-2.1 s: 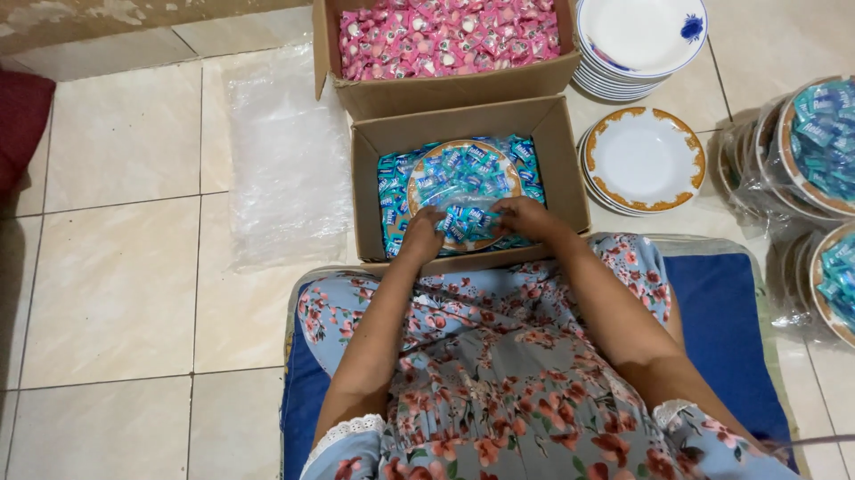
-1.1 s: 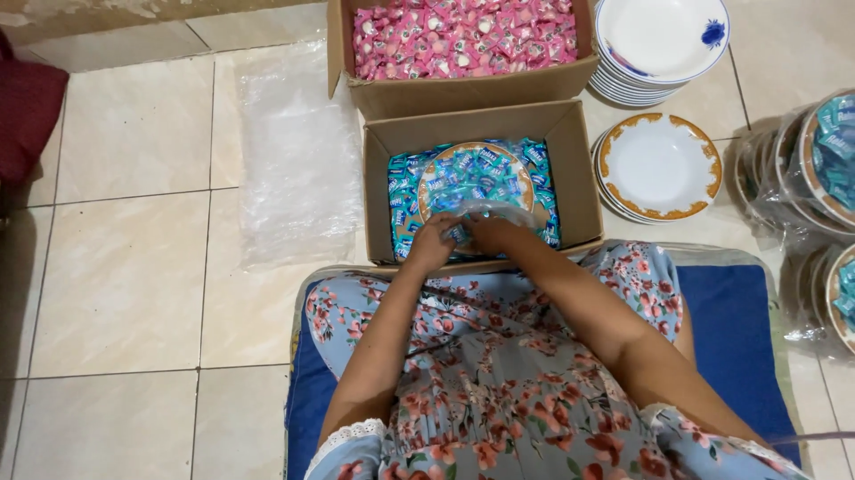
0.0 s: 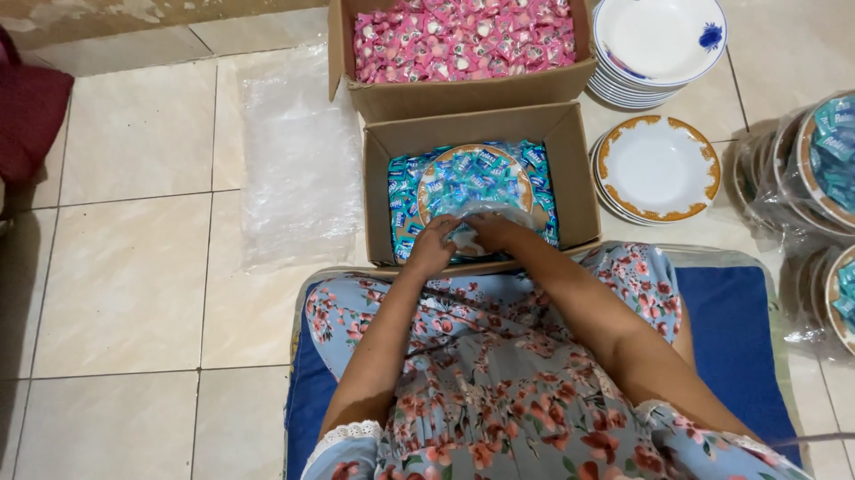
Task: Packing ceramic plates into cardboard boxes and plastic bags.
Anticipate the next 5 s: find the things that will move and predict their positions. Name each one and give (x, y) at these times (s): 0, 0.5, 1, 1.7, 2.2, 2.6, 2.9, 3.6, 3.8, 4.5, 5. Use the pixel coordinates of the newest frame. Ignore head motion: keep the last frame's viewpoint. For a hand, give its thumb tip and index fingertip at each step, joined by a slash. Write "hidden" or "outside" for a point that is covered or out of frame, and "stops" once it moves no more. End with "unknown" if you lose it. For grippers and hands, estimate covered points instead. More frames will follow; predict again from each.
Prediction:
left hand: (451, 244)/(461, 221) (427, 227)/(427, 214) (440, 261)/(431, 263) (418, 245)/(421, 241) (413, 232)/(415, 225) (414, 228)/(415, 220) (426, 214)/(422, 204) (470, 240)/(471, 219) (466, 233)/(470, 218) (430, 269)/(428, 266) (424, 261)/(419, 258)
right hand: (474, 239)/(463, 219) (529, 195)/(525, 193) (538, 255)/(541, 255) (543, 251)/(548, 243) (552, 247)/(545, 246) (555, 219)/(552, 216) (554, 218)/(544, 210) (514, 229)/(506, 222) (502, 224)/(492, 214) (536, 256)/(539, 254) (540, 250)/(538, 248)

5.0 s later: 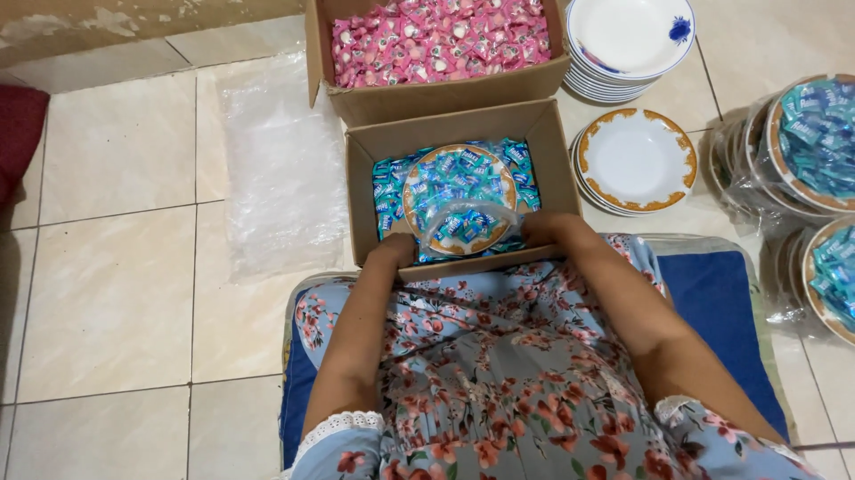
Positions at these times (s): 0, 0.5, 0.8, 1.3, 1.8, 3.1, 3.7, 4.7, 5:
left hand: (413, 263)/(408, 260) (414, 268)/(412, 265) (399, 255)/(408, 262) (419, 237)/(424, 225) (463, 235)/(457, 211) (424, 268)/(417, 260) (409, 261)/(412, 252) (412, 242)/(415, 239) (441, 240)/(441, 223)
right hand: (528, 246)/(525, 244) (531, 248)/(532, 241) (532, 247)/(532, 243) (531, 221)/(532, 222) (496, 228)/(501, 229) (526, 248)/(523, 250) (526, 247)/(526, 243) (518, 229)/(518, 217) (518, 229)/(519, 218)

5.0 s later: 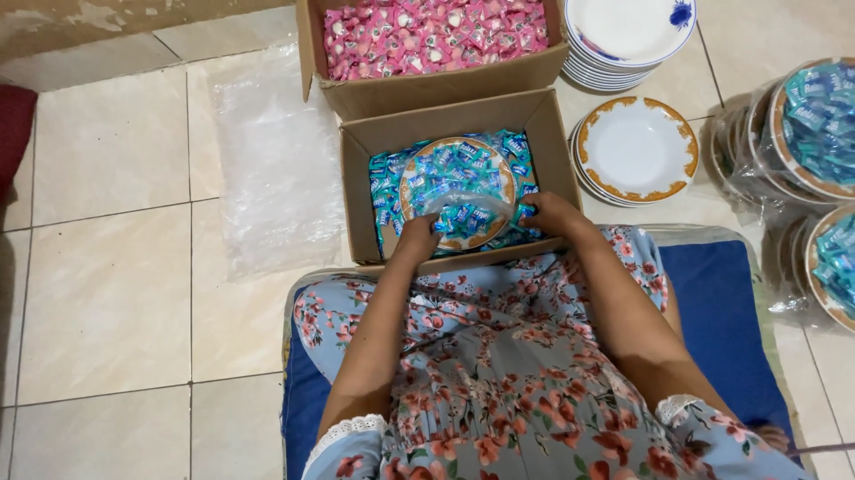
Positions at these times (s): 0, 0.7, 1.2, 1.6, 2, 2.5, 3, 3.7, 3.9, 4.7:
orange-rimmed plate of blue candies: (458, 192) (458, 192) (458, 192) (459, 191) (456, 191) (457, 191) (461, 201) (464, 203) (465, 206) (467, 210)
clear plastic bag: (462, 199) (459, 202) (459, 200) (461, 200) (457, 195) (462, 205) (465, 211) (470, 223) (472, 229) (476, 239)
left hand: (439, 235)/(439, 218) (423, 245)/(420, 236) (430, 247)/(427, 241) (410, 229)/(406, 228) (425, 229)/(422, 222) (396, 238)/(395, 227) (400, 247)/(401, 246) (402, 270)/(406, 271) (411, 289)/(419, 278) (417, 318)/(421, 313)
right hand: (516, 223)/(517, 211) (504, 195)/(497, 188) (504, 232)/(504, 222) (531, 194)/(533, 192) (510, 209)/(510, 200) (538, 203)/(538, 201) (548, 214)/(548, 212) (558, 240)/(560, 235) (557, 246)/(554, 230) (572, 264)/(574, 255)

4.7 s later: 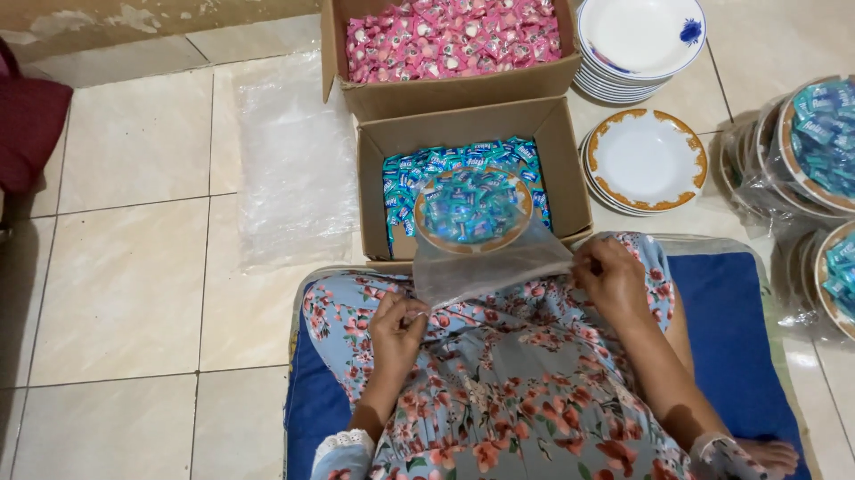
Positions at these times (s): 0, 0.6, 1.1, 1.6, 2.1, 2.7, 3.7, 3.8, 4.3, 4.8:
orange-rimmed plate of blue candies: (473, 209) (473, 209) (473, 209) (473, 209) (478, 210) (479, 186) (514, 232) (509, 236) (525, 230) (496, 256)
clear plastic bag: (482, 239) (483, 241) (484, 241) (483, 241) (492, 241) (495, 241) (513, 233) (508, 237) (522, 231) (496, 255)
left hand: (422, 313)/(426, 308) (429, 322)/(425, 321) (428, 321)/(429, 320) (394, 307)/(395, 282) (440, 221)/(431, 226) (435, 211)/(427, 198) (434, 240)/(433, 213) (433, 245)/(430, 219) (402, 253)/(418, 271) (398, 259)/(449, 251)
right hand: (575, 267)/(578, 258) (572, 279)/(569, 271) (579, 281)/(580, 270) (587, 293)/(576, 283) (583, 288)/(589, 292) (587, 307)/(598, 274) (591, 214)/(565, 219) (608, 205)/(574, 210) (595, 221)/(589, 228) (567, 248)/(562, 253)

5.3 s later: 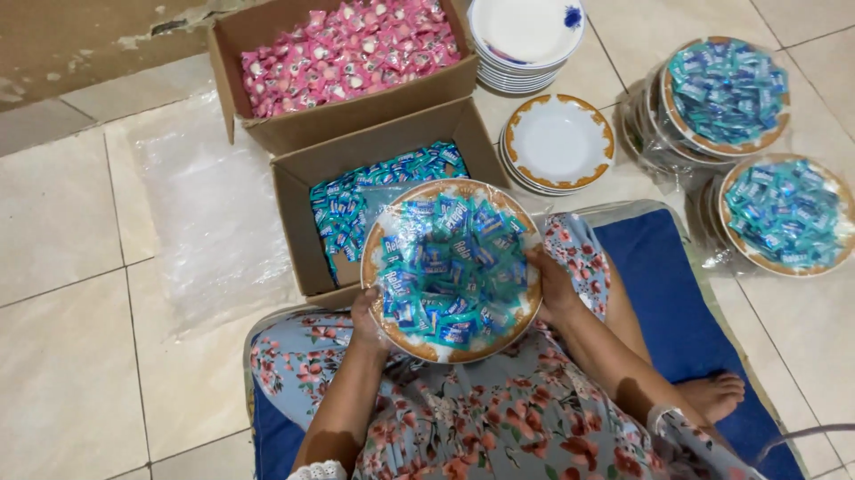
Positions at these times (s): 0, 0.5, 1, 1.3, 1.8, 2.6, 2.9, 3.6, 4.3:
orange-rimmed plate of blue candies: (453, 269) (508, 266) (803, 226) outside (813, 207) (753, 204) (753, 204) hidden hidden
clear plastic bag: (453, 269) (509, 266) (805, 225) outside (814, 207) (753, 204) (753, 204) hidden hidden
left hand: (374, 284)/(398, 269) (419, 263)/(438, 258) (397, 242)/(388, 219) (382, 244)/(370, 227) (387, 244)/(376, 230) (403, 250)/(388, 234) (404, 242)/(396, 195) (369, 254)/(373, 247) (367, 240)/(378, 209)
right hand: (519, 243)/(507, 246) (586, 262)/(559, 254) (816, 289)/(828, 260) (828, 262)/(843, 254) (774, 235)/(793, 243) (635, 180)/(650, 162) (431, 205)/(412, 182) (452, 217)/(448, 213) (425, 197)/(414, 192)

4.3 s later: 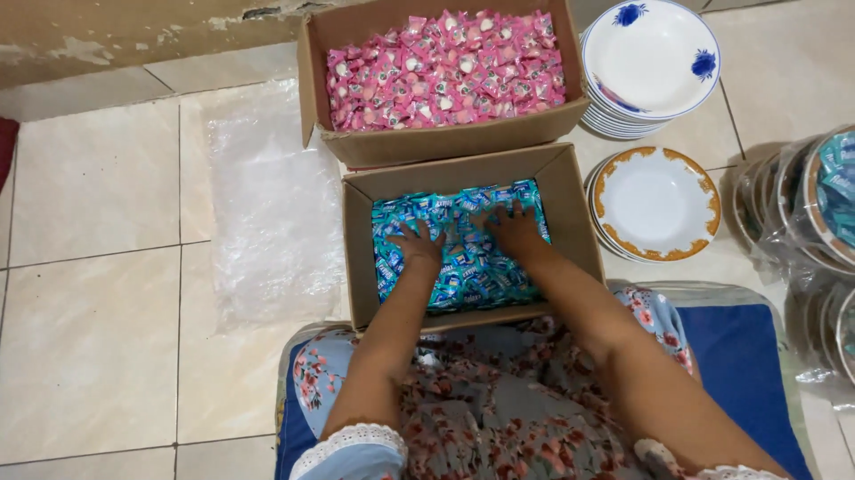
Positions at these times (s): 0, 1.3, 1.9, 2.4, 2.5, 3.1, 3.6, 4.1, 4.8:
empty orange-rimmed white plate: (655, 203) (658, 196) (666, 202) (673, 212) (667, 215) (673, 230) (642, 233) (561, 282) (531, 304)
clear plastic bag: (277, 207) (277, 207) (277, 207) (277, 207) (277, 207) (273, 220) (246, 255) (346, 203) (423, 186)
left hand: (429, 265)/(445, 232) (281, 262)/(263, 249) (266, 265)/(232, 253) (296, 278)/(284, 269) (297, 285)/(273, 277) (291, 318)/(271, 328) (183, 284)/(191, 284) (353, 235)/(349, 233) (422, 247)/(424, 243)
right hand: (498, 228)/(486, 221) (667, 234)/(697, 247) (677, 241)/(715, 247) (695, 251)/(730, 244) (689, 255)/(712, 247) (690, 279)/(712, 275) (669, 295)/(695, 258) (622, 329)/(639, 278) (596, 340)/(609, 281)

